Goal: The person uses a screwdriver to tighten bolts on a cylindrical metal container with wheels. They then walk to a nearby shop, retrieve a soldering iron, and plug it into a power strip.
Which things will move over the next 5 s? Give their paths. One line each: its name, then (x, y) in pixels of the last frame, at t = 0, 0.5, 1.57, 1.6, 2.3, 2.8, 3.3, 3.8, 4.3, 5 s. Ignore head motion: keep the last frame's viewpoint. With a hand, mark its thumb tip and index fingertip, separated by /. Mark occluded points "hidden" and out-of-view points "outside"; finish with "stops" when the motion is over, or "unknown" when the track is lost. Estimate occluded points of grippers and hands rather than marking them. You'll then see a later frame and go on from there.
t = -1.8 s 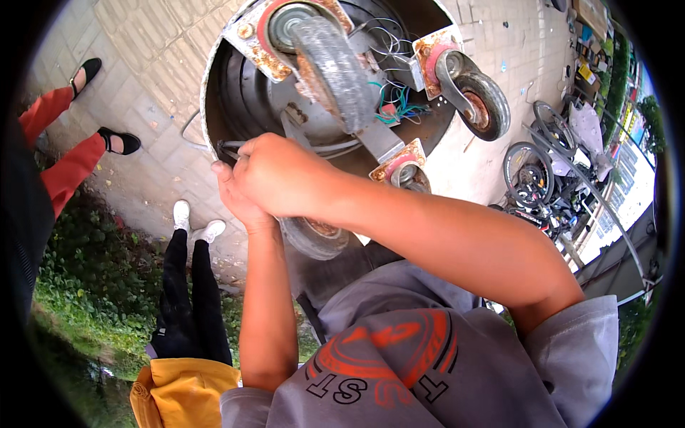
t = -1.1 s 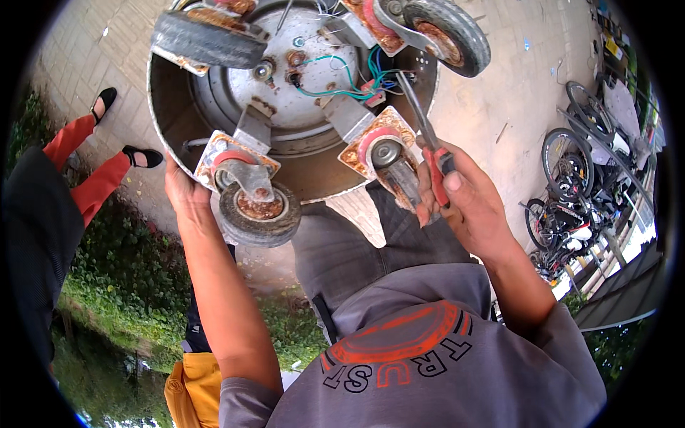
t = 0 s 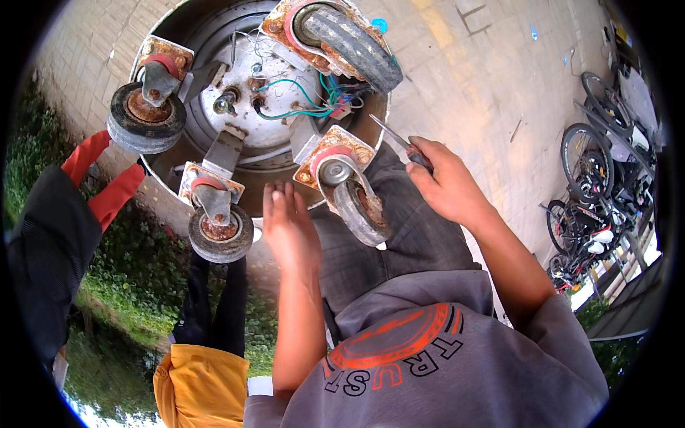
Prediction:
scissors with red and gray handles: (409, 150) (409, 137) (394, 126) (393, 126) (386, 122) (388, 120) (385, 129) (384, 117) (385, 130) (383, 125)
left hand: (273, 193)/(271, 183) (270, 148)/(288, 143) (271, 151)/(288, 145) (271, 154)/(288, 148) (345, 105)/(340, 91) (346, 103)/(339, 90) (346, 104)/(341, 91) (346, 101)/(340, 90) (349, 104)/(346, 93) (349, 104)/(346, 93)
right hand: (413, 165)/(414, 143) (415, 157)/(421, 138) (394, 146)/(404, 136) (394, 147)/(403, 137) (392, 146)/(399, 130) (391, 143)/(398, 129) (385, 146)/(390, 149) (387, 139)/(395, 126) (381, 148)/(391, 166) (378, 144)/(386, 146)

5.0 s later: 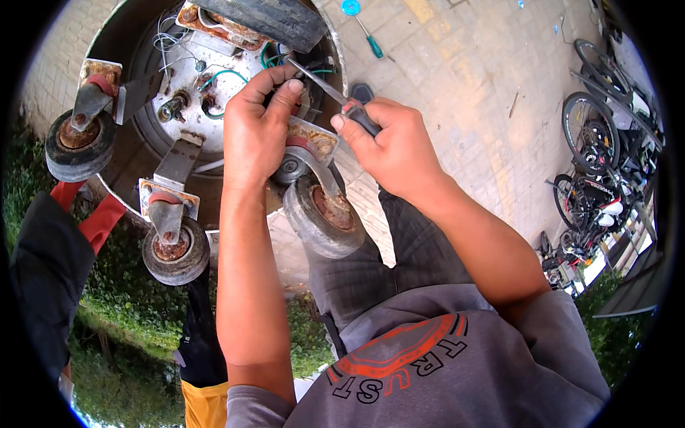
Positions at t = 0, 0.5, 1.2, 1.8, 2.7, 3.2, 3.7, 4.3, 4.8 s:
scissors with red and gray handles: (345, 103) (349, 99) (315, 81) (299, 82) (321, 85) (344, 99) (344, 99) (350, 95) (351, 92)
left hand: (298, 83)/(297, 73) (300, 84)/(297, 75) (291, 88)/(293, 83) (280, 89)/(285, 80) (266, 87)/(275, 79) (314, 85)/(296, 91) (320, 83)/(293, 95) (292, 84)/(291, 74) (287, 82)/(287, 73)
right hand: (340, 127)/(354, 129) (346, 124)/(356, 129) (341, 111)/(339, 84) (327, 107)/(333, 89) (340, 111)/(350, 94) (346, 121)/(359, 109) (340, 124)/(354, 109) (350, 122)/(360, 103) (356, 115)/(365, 100)

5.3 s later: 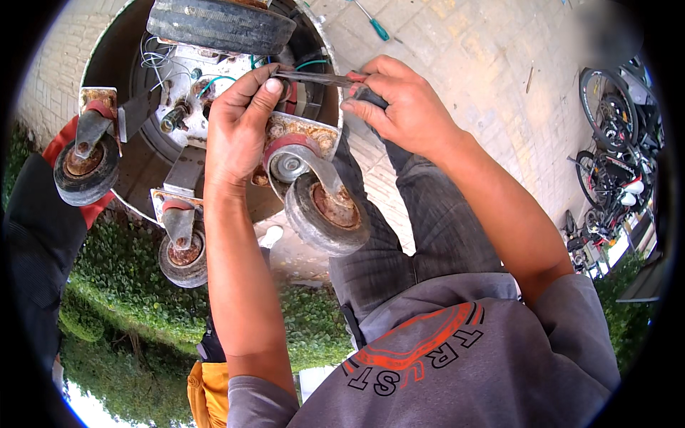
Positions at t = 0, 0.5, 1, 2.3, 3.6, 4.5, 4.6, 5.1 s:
scissors with red and gray handles: (345, 80) (349, 76) (341, 80) (342, 88) (351, 85) (357, 103) stops
right hand: (353, 109)/(358, 88) (355, 98)/(369, 81) (347, 104)/(363, 93) (345, 111)/(363, 95) (347, 112)/(363, 93) (362, 129)/(372, 113) (361, 129)/(372, 112) (359, 123)/(370, 109)

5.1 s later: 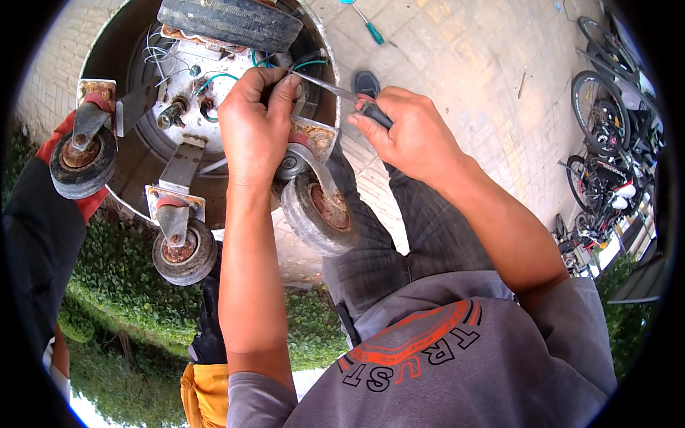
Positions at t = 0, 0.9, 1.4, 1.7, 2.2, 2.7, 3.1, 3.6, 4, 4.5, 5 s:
scissors with red and gray handles: (354, 100) (355, 100) (358, 100) (356, 98) (410, 80) (351, 98) (351, 103) (349, 112) (330, 118) (339, 115) (474, 123)
left hand: (292, 79)/(285, 76) (292, 78)/(283, 75) (309, 81)/(292, 74) (325, 80)/(288, 90) (290, 80)/(288, 69) (282, 81)/(284, 72) (322, 87)/(294, 78) (303, 74)/(297, 74) (280, 70)/(288, 88) (283, 86)/(284, 76) (228, 151)/(221, 133)
right hand: (356, 123)/(366, 110) (355, 123)/(365, 108) (356, 121)/(368, 111) (354, 119)/(366, 108) (390, 103)/(393, 115) (355, 123)/(366, 109) (346, 123)/(364, 123) (343, 130)/(360, 139) (331, 126)/(338, 156) (340, 126)/(342, 152) (467, 130)/(470, 135)

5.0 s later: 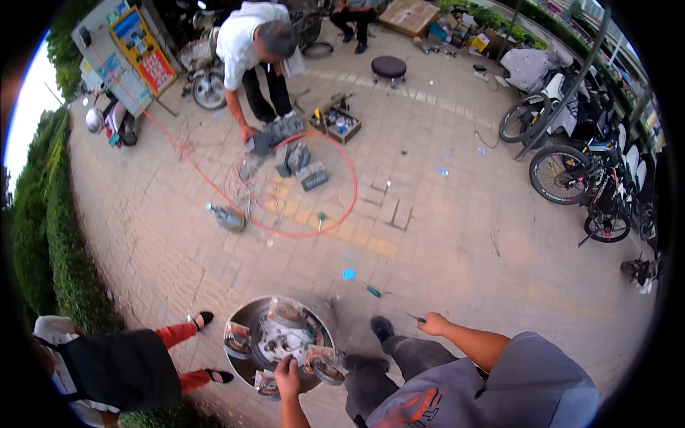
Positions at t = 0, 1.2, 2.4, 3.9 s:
scissors with red and gray handles: (421, 320) (472, 243) (429, 129) (380, 35)
left hand: (295, 362)/(292, 357) (368, 307)/(360, 306) (354, 166)/(354, 175) (363, 95)/(364, 101)
right hand: (414, 327)/(425, 327) (469, 240)/(470, 252) (429, 130)/(430, 133) (378, 36)/(379, 36)

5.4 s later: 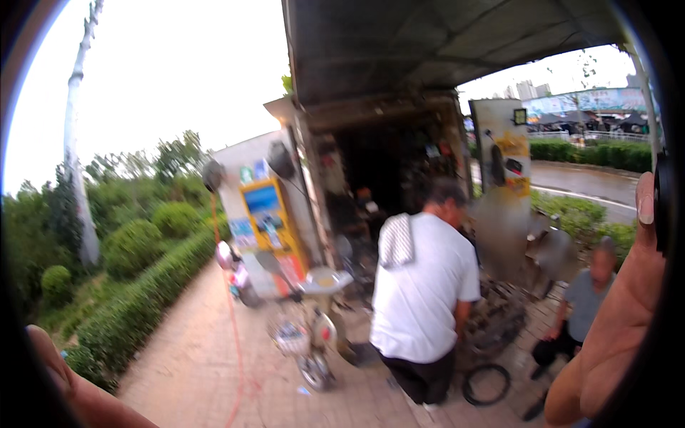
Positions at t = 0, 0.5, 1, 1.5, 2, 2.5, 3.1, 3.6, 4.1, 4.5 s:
right hand: (570, 346)/(600, 287) (459, 288)/(467, 244) unknown

